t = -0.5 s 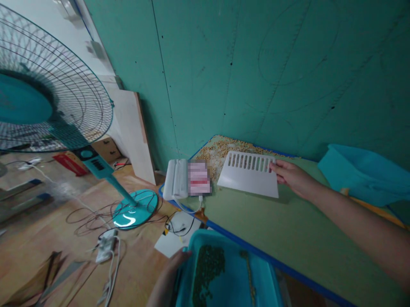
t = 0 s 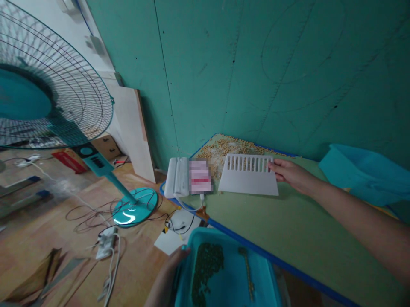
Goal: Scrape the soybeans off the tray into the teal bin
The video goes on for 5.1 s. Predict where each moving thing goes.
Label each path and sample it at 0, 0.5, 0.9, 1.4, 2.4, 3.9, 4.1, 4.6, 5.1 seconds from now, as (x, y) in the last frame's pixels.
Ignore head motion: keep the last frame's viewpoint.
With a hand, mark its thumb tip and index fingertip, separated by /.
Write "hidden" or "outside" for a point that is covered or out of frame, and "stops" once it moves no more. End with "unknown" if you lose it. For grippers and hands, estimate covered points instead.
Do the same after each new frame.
white slotted plastic scraper: (249, 175) (253, 181) (259, 205) (267, 209) (259, 157) (255, 156) (261, 150) (254, 156) (264, 156)
teal bin containing beans: (227, 273) (232, 275) (236, 276) (243, 280) (242, 268) (247, 276) stops
right hand: (266, 164)/(268, 170) (271, 169)/(273, 176) (281, 191)/(283, 202) (295, 210)/(293, 214) (279, 153)/(279, 158) (273, 155)/(272, 159) (279, 152)/(278, 156) (272, 157)/(270, 161) (283, 152)/(284, 160)

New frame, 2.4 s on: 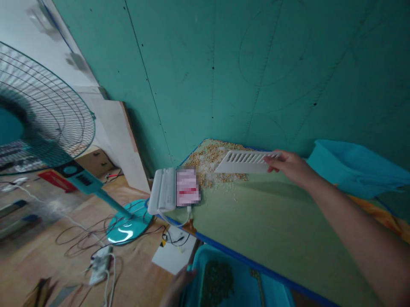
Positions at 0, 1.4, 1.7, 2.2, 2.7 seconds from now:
white slotted plastic scraper: (245, 162) (241, 161) (247, 154) (241, 161) (250, 161)
teal bin containing beans: (237, 283) (243, 291) stops
left hand: (197, 265)/(189, 269) (204, 263)/(200, 267) (205, 264)/(200, 270) (206, 264)/(201, 268) (206, 268)/(201, 271)

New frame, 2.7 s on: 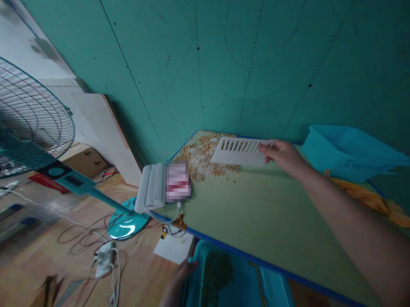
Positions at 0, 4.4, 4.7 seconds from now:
white slotted plastic scraper: (241, 152) (236, 165) (235, 168)
right hand: (259, 146)/(261, 152) (255, 154)/(257, 163) (253, 156)/(256, 165)

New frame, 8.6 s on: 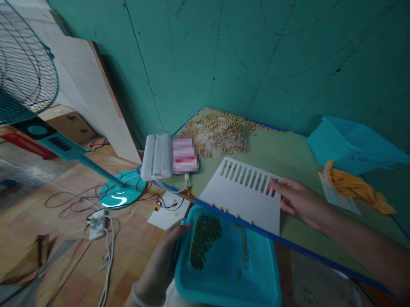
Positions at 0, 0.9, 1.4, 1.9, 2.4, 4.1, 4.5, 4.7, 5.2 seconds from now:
white slotted plastic scraper: (245, 194) (261, 179) (259, 132) (248, 151) (245, 153) (244, 159) (243, 161) stops
teal bin containing beans: (227, 256) (226, 244) (231, 246) (236, 247) (233, 250) hidden (237, 255) stops
small bunch of soybeans: hidden hidden (230, 167) (230, 167) (231, 169) (233, 177) (234, 179) (236, 183) (240, 191)
left hand: (192, 225)/(197, 216) (195, 222)/(195, 224) unknown
right hand: (269, 181)/(268, 191) (289, 162)/(287, 173) (288, 122)/(283, 131) (266, 139)/(266, 147) (263, 143)/(263, 151) (262, 147)/(259, 153) (261, 149)/(257, 155) stops

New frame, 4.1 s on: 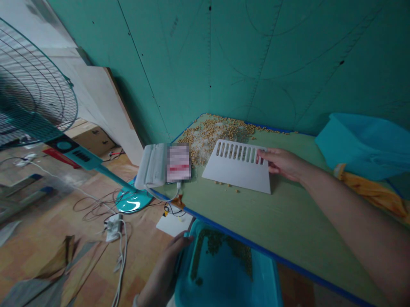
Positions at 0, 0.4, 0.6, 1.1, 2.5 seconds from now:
white slotted plastic scraper: (238, 165) (237, 168) (238, 171) (236, 170) (231, 203)
small bunch of soybeans: (226, 185) (227, 187) (229, 192) (233, 200) hidden
right hand: (256, 152)/(254, 159) (254, 155)/(253, 161) (255, 157)/(253, 163) (256, 156)/(254, 163) (256, 188)/(253, 191)

